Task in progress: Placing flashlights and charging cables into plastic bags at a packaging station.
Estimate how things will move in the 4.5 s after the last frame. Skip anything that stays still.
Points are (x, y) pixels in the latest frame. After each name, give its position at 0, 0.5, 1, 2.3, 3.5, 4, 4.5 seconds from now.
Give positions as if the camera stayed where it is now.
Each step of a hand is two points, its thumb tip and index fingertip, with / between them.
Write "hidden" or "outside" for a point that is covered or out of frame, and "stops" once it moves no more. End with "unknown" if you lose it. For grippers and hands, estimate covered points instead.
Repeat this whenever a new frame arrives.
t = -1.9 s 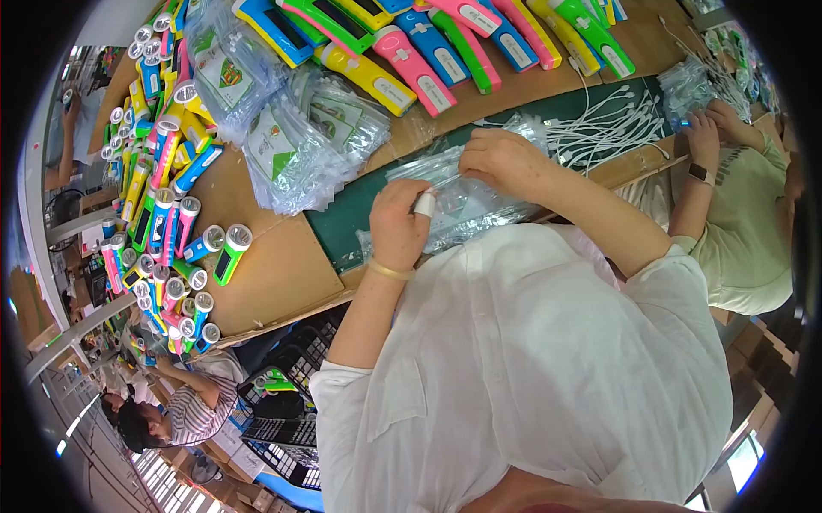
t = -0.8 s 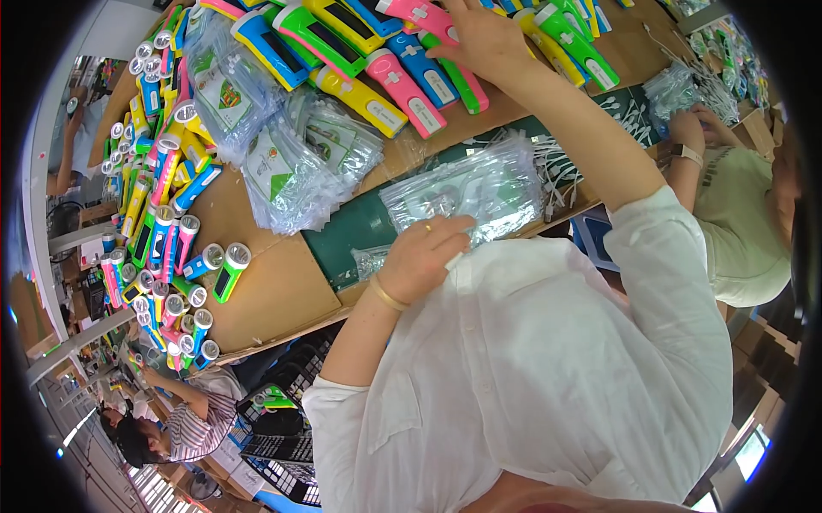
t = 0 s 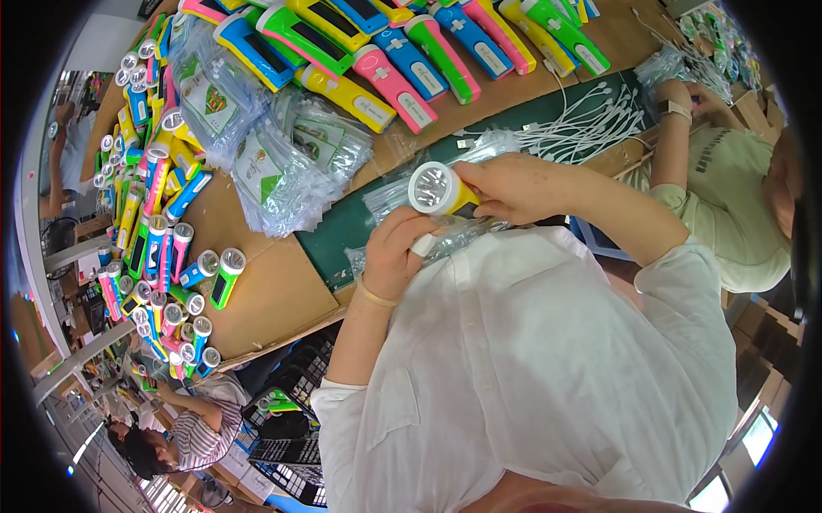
pink and yellow flashlight: (452, 191) (472, 205) (469, 207) (468, 209) (445, 230) (504, 121) hidden
clear plastic bag: (462, 227) (473, 210) (471, 212) (470, 212) (454, 228) (501, 112) hidden
white charging cable: hidden hidden (565, 93) (495, 171) (441, 221) (512, 97) hidden
left hand: (431, 236)/(434, 226) (422, 228)/(421, 219) (420, 232)/(413, 221) (423, 233)/(417, 225) (408, 230)/(411, 222) (403, 200)/(401, 185) (433, 176)/(437, 163)
right hand: (482, 213)/(457, 181) (507, 147)/(506, 136) (566, 121)/(565, 116) (525, 155)/(537, 165) (449, 223)/(451, 209) (557, 92)/(554, 91) outside

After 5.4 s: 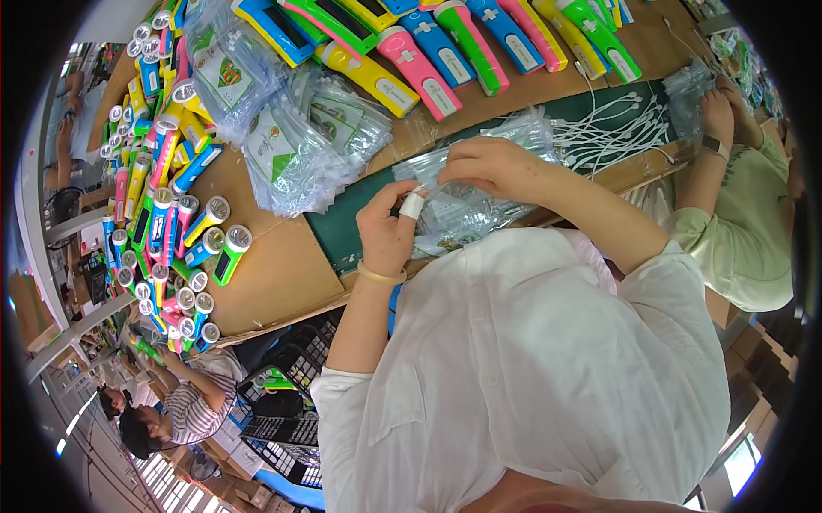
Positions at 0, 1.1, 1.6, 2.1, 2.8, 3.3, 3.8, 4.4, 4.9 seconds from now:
green and blue flashlight: (598, 38) (563, 65) (481, 152) (456, 176) (462, 200) (460, 183) (534, 109) (469, 180) (487, 206)
clear plastic bag: (471, 204) (484, 188) (465, 208) (460, 218) (452, 233) (462, 226) (483, 200) (483, 221) (500, 221)
left hand: (422, 198)/(417, 186) (411, 221)/(426, 199) (423, 215)/(426, 196) (423, 205)/(419, 190) (417, 216)/(414, 199) (430, 224)/(440, 207) (466, 244)/(478, 236) (457, 230)/(463, 221) (445, 232)/(442, 222)
right hand: (463, 185)/(443, 183) (566, 58)/(553, 54) (481, 186)/(459, 159) (468, 213)/(454, 174) (475, 232)/(452, 193) (482, 222)/(456, 181) (520, 123)/(493, 99) (480, 198)/(468, 156) (507, 212)/(488, 189)

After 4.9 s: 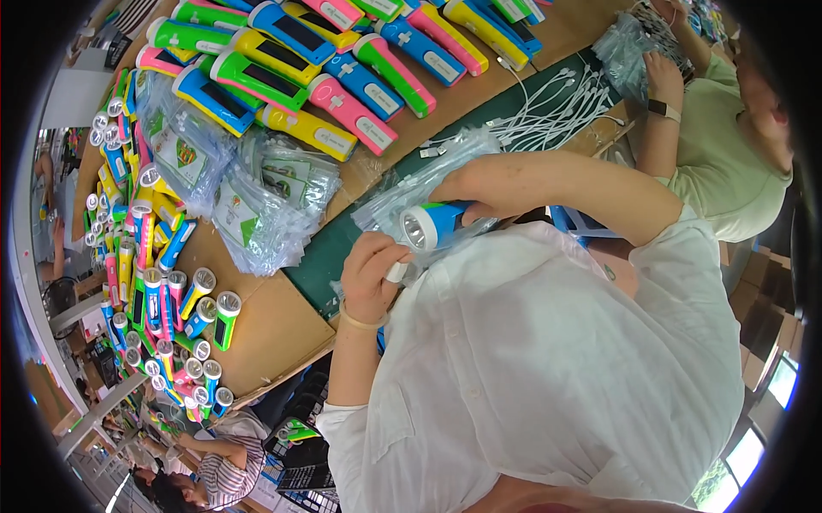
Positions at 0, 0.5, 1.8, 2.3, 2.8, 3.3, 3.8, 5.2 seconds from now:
green and blue flashlight: (439, 222) (465, 202) (455, 206) (428, 230) (423, 243) (472, 101) hidden hidden
clear plastic bag: (457, 232) (467, 205) (458, 210) (447, 233) (436, 238) (471, 93) hidden hidden
white charging cable: hidden hidden (476, 168) (464, 225) (427, 236) (478, 77) hidden hidden
left hand: (409, 255)/(403, 247) (422, 246)/(419, 238) (423, 241)/(414, 234) (407, 239)/(405, 227) (396, 244)/(395, 235) (398, 220)/(391, 205) (408, 192)/(406, 180) (394, 241)/(400, 226)
right hand: (464, 222)/(442, 205) (481, 139)/(474, 134) (500, 156)/(512, 161) (448, 217)/(448, 207) (432, 228)/(436, 215) (528, 75)/(528, 75) outside (471, 85)/(464, 65)

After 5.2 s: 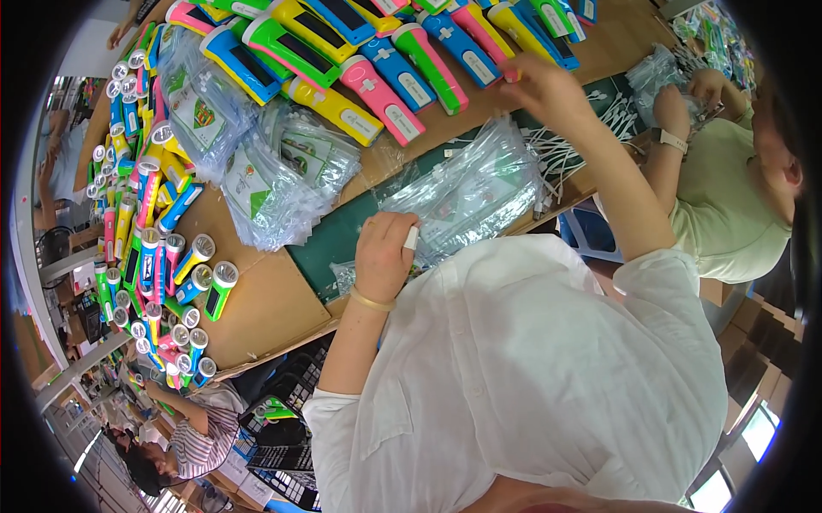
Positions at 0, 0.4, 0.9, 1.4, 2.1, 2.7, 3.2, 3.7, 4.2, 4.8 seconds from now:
yellow and blue flashlight: (521, 33) (531, 50) (488, 215) (501, 130) (467, 215) (476, 212) (474, 215) (467, 217) (441, 229) (446, 227)
clear plastic bag: (467, 196) (478, 196) (473, 185) (475, 206) (467, 220) (472, 214) (472, 214) (472, 216) (459, 229) (454, 217)
white charging cable: hidden hidden hidden hidden hidden (561, 129) (563, 84) (507, 138) (447, 214) (456, 205)
left hand: (405, 234)/(414, 220) (440, 249)/(453, 236) (442, 222)/(437, 206) (441, 245)/(448, 234) (424, 231)/(428, 223) (423, 237)/(421, 230) (430, 237)/(424, 230) (426, 238)/(421, 230) (409, 233)/(404, 222) (393, 241)/(391, 233)
right hand: (506, 92)/(503, 70) (533, 68)/(543, 48) (498, 213)/(477, 204) (493, 148)/(487, 111) (489, 194)/(472, 181) (574, 121)/(575, 115) (610, 112)/(610, 115) (529, 139)/(541, 142) (472, 207)/(472, 201) (489, 193)/(491, 183)

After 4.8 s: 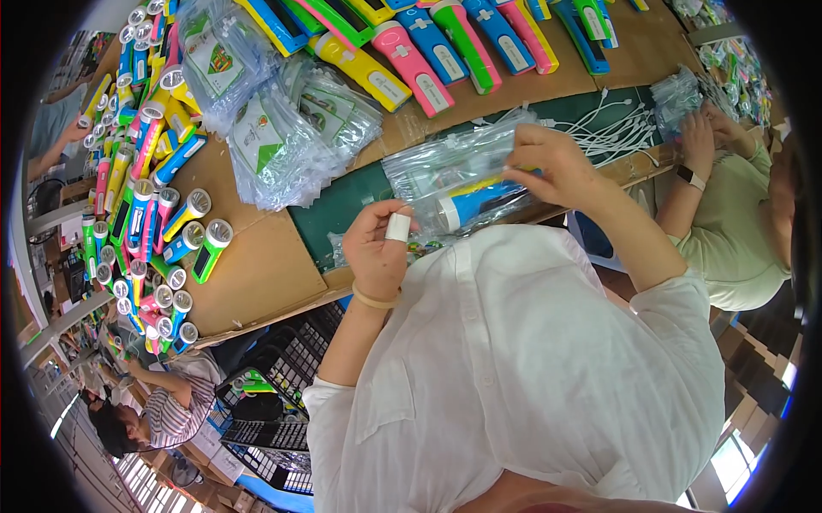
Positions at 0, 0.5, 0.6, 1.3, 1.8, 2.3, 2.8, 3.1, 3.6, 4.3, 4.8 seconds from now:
yellow and blue flashlight: (480, 198) (600, 33) (693, 28) hidden hidden hidden hidden hidden hidden hidden hidden
green and yellow flashlight: (591, 18) (591, 18) (591, 18) (591, 18) (591, 18) (591, 18) (591, 18) (591, 18) outside (465, 165) (486, 200)
clear plastic bag: (473, 195) (605, 28) (696, 30) hidden hidden hidden hidden hidden hidden hidden hidden
clear plastic bag: hidden (497, 174) (497, 174) (483, 190) (483, 198) (476, 189) (473, 204) (474, 204) (494, 179) (496, 190) (491, 217)
white charging cable: (475, 183) (616, 22) hidden hidden hidden hidden hidden hidden hidden hidden hidden
left hand: (405, 213)/(405, 205) (432, 179)/(433, 158) (451, 160)/(458, 137) (449, 171)/(450, 160) (452, 183)/(457, 167) (436, 188)/(436, 181) (425, 198)/(424, 186) (429, 208)/(441, 190) (449, 225)/(468, 216) (454, 219)/(470, 209) (447, 230)/(446, 221)
right hand: (510, 176)/(513, 166) (663, 35)/(650, 34) unknown

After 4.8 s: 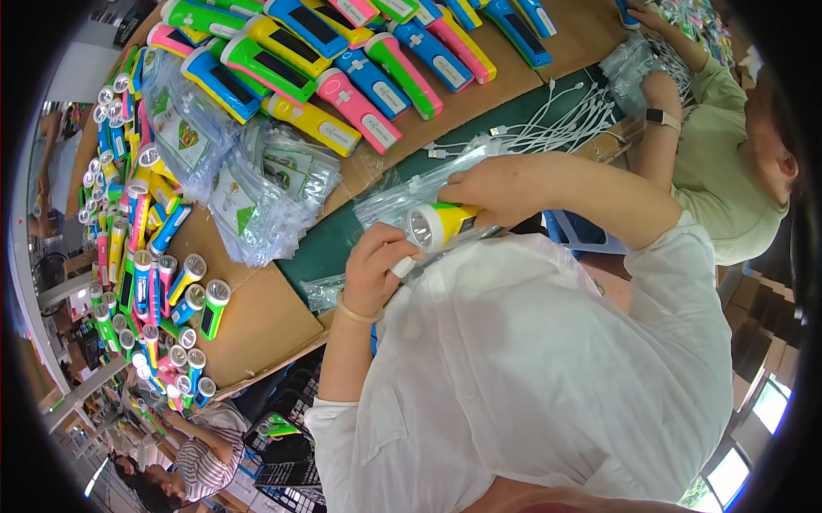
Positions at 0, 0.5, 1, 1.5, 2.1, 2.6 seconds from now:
green and yellow flashlight: (446, 222) (455, 212) (451, 213) (450, 209) (430, 226) (418, 242)
clear plastic bag: (456, 236) (456, 217) (454, 219) (454, 215) (443, 232) (436, 240)
white charging cable: hidden (519, 139) (550, 81) (487, 145) (425, 207) (409, 221)
left hand: (418, 257)/(414, 249) (410, 244)/(403, 239) (410, 245)/(404, 237) (412, 239)/(402, 231) (393, 243)/(387, 236) (398, 238)/(397, 225)
right hand: (483, 228)/(452, 207) (534, 139)/(528, 130) (560, 86)/(562, 85) (519, 141)/(526, 147) (448, 198)/(452, 190) (417, 232)/(412, 217)

